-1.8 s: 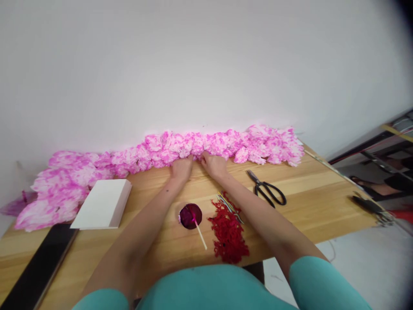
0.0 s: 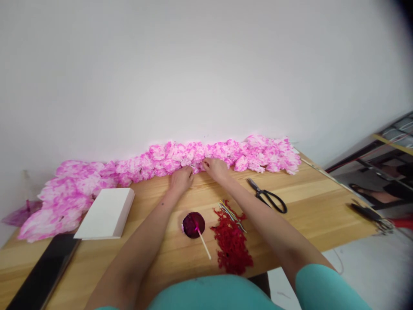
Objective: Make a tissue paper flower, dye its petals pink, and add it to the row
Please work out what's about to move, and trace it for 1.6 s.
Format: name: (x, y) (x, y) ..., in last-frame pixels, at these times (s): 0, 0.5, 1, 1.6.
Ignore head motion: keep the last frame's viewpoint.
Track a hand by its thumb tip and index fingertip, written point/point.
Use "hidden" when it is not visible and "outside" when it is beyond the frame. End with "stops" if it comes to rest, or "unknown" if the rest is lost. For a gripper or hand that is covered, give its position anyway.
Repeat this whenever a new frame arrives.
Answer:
right hand: (204, 163)/(205, 166) (204, 167)/(206, 167) (207, 170)/(206, 169) (208, 172)/(205, 170)

